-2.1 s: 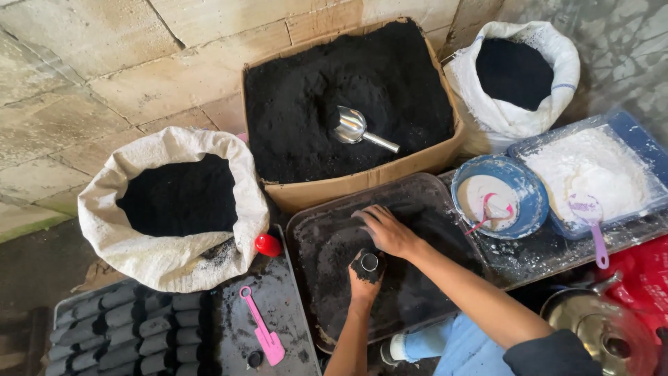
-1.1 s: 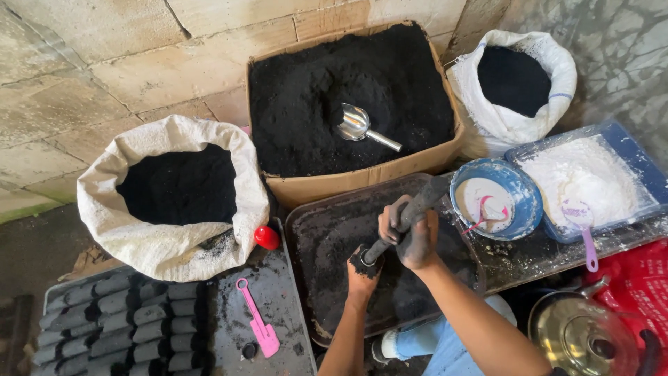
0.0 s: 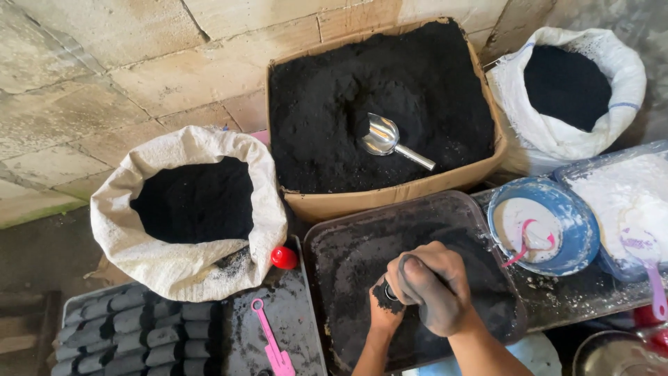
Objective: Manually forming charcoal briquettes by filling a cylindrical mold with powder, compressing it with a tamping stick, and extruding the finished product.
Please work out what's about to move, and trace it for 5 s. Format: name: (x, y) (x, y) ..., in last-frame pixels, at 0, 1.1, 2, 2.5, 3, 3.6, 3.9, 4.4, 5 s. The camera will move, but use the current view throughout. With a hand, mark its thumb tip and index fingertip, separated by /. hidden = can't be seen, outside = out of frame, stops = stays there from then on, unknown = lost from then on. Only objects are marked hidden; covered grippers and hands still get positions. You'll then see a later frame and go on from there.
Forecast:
dark tamping stick: (420, 284) (433, 282) (412, 268) (402, 279) (419, 285) (458, 292) (452, 292) (428, 282) (422, 288)
left hand: (406, 285)/(398, 271) (421, 316)/(407, 256) (432, 289)/(413, 268) (421, 295)/(390, 258) (400, 292)/(396, 280) (402, 293)/(398, 279) (406, 290)/(397, 281) (405, 289)/(397, 281) (401, 297)/(400, 291)
right hand: (407, 262)/(422, 297) (417, 263)/(429, 299) (396, 253)/(409, 287) (371, 263)/(394, 299) (393, 269)/(401, 303) (429, 263)/(438, 315) (423, 261)/(432, 312) (400, 258)/(409, 306) (399, 279)/(412, 302)

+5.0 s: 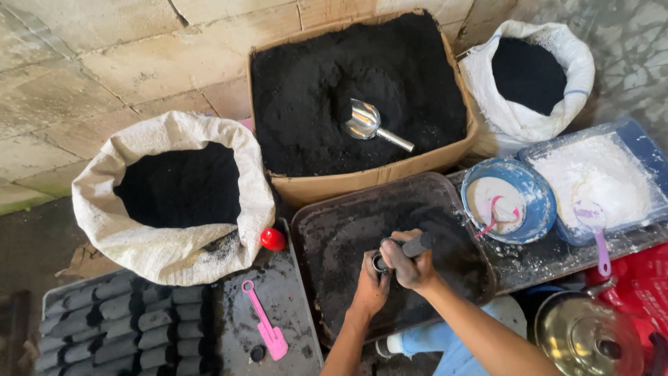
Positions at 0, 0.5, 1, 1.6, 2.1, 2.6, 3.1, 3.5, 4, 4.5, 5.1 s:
dark tamping stick: (405, 251) (406, 247) (393, 252) (394, 264) (402, 251) (411, 241) (436, 257) (433, 256) (418, 246) (399, 241) (409, 247)
left hand: (386, 267)/(385, 262) (387, 265)/(383, 254) (384, 267)/(382, 256) (384, 267)/(380, 255) (385, 264)/(382, 254) (385, 262)/(383, 252) (393, 260)/(383, 255) (385, 266)/(381, 255) (384, 265)/(382, 254) (377, 264)/(373, 266) (390, 250)/(389, 264)
right hand: (384, 243)/(396, 264) (383, 225)/(390, 265) (365, 239)/(382, 274) (370, 250)/(387, 279) (378, 238)/(388, 267) (390, 225)/(397, 255) (416, 230)/(415, 271) (413, 230)/(411, 271) (397, 230)/(399, 265) (375, 236)/(389, 264) (375, 239)/(383, 265)

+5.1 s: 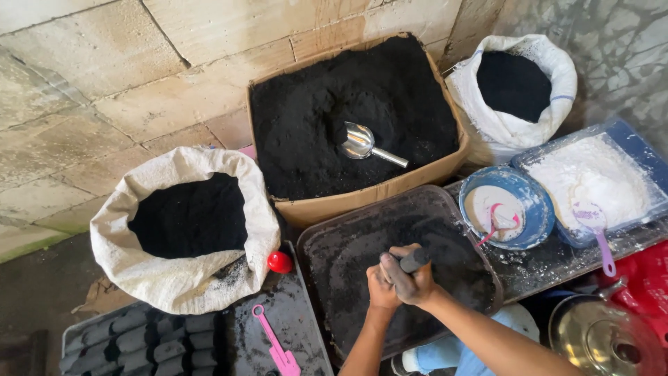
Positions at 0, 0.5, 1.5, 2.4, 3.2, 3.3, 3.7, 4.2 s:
dark tamping stick: (407, 264) (397, 271) (394, 261) (396, 273) (409, 271) (404, 283) (419, 281) (412, 288)
left hand: (393, 267)/(392, 281) (383, 257)/(390, 274) (380, 269)/(375, 268) (387, 271)/(381, 283) (397, 280)/(387, 281) (397, 280)/(386, 279) stops
right hand: (373, 258)/(383, 283) (372, 267)/(392, 288) (369, 255)/(387, 290) (372, 265)/(379, 280) (381, 261)/(397, 296) (382, 257)/(394, 291) (388, 263)/(400, 295) (387, 271)/(398, 300)

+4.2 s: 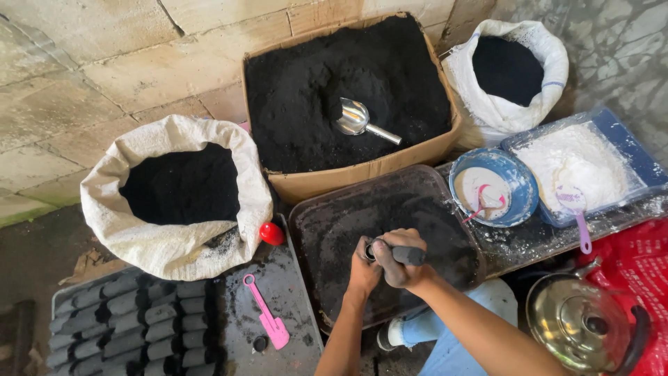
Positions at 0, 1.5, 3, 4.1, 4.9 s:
dark tamping stick: (400, 254) (383, 226) (391, 223) (387, 237) (389, 225)
left hand: (385, 253)/(375, 249) (382, 238)/(380, 241) (381, 238)/(379, 250) (386, 255)/(376, 246) (360, 243)/(353, 236)
right hand: (377, 237)/(386, 265) (358, 221)/(382, 238) (365, 218)/(375, 241) (361, 225)/(374, 256) (363, 215)/(382, 237)

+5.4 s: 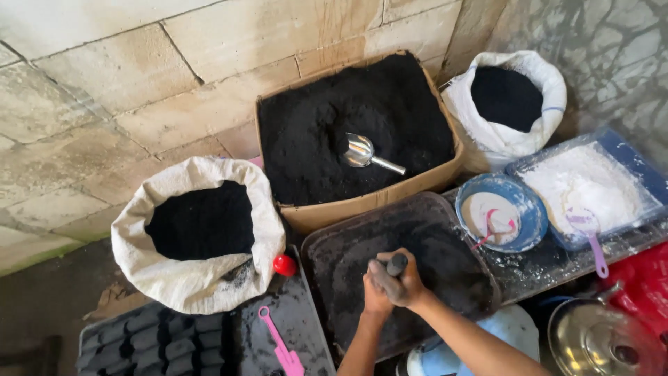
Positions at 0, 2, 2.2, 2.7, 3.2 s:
dark tamping stick: (396, 266) (447, 283) (490, 276) (499, 280) (452, 273)
left hand: (356, 312)/(349, 305) (392, 290)/(385, 286) (395, 293)/(388, 289) (399, 289)/(390, 283) (395, 303)/(381, 282)
right hand: (367, 263)/(381, 287) (409, 265)/(419, 299) (444, 255)/(450, 290) (463, 260)/(469, 292) (422, 259)/(430, 288)

